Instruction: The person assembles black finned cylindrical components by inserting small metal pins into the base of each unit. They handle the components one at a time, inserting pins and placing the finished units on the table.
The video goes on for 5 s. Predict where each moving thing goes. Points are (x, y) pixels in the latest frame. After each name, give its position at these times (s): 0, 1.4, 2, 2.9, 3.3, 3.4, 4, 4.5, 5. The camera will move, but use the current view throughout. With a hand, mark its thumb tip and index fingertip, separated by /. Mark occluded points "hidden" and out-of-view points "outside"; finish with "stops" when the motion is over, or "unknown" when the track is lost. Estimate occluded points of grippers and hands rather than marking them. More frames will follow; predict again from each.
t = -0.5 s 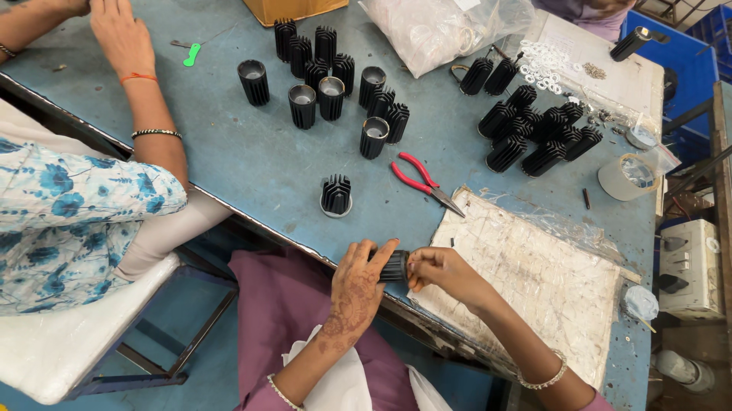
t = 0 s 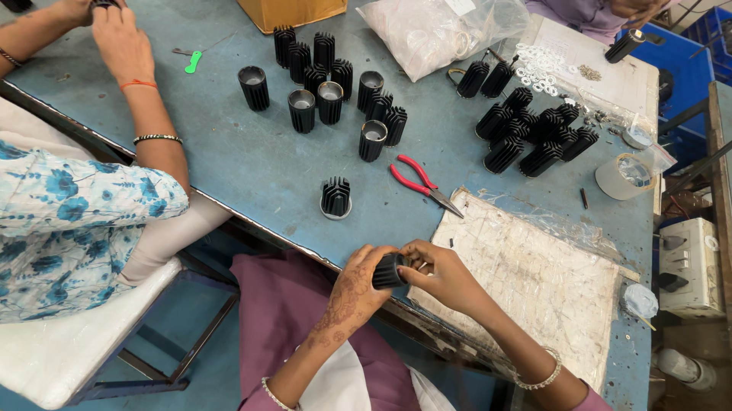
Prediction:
black finned cylinder: (390, 272) (379, 304) (379, 291) (365, 296) (366, 305) (371, 305) (399, 276) (410, 262) (409, 261)
left hand: (392, 285)/(394, 249) (372, 335)/(398, 290) (386, 320)/(396, 269) (374, 326)/(377, 276) (378, 330)/(382, 288) (381, 332)/(380, 290) (407, 302)/(398, 255) (415, 284)/(414, 236) (417, 281)/(409, 232)
right hand: (403, 272)/(403, 261) (403, 280)/(393, 285) (397, 280)/(399, 273) (381, 281)/(379, 280) (378, 293)/(372, 282) (383, 292)/(373, 281) (412, 268)/(404, 256) (428, 249)/(419, 240) (425, 252)/(420, 244)

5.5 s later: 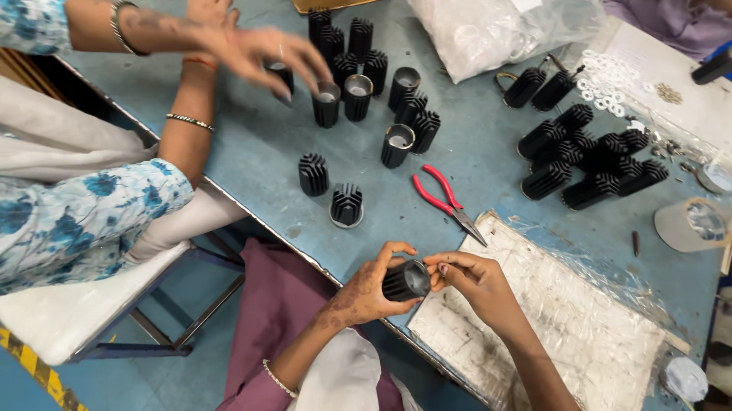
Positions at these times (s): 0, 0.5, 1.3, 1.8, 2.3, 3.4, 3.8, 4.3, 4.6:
black finned cylinder: (406, 281) (409, 285) (407, 284) (409, 277) (398, 282) (428, 260) (430, 260) (423, 268) (420, 267)
left hand: (416, 304)/(412, 250) (417, 294)/(401, 254) (414, 293)/(401, 255) (410, 288)/(406, 255) (385, 353)/(394, 344) (428, 281)/(432, 242) (430, 277)/(432, 244) (427, 284)/(432, 254) (424, 283)/(427, 254)
right hand: (443, 267)/(427, 261) (424, 278)/(423, 266) (432, 272)/(420, 261) (426, 273)/(427, 265) (423, 276)/(423, 268) (446, 249)/(444, 242) (449, 252)/(448, 240) (449, 254)/(440, 252) (452, 252)/(441, 248)

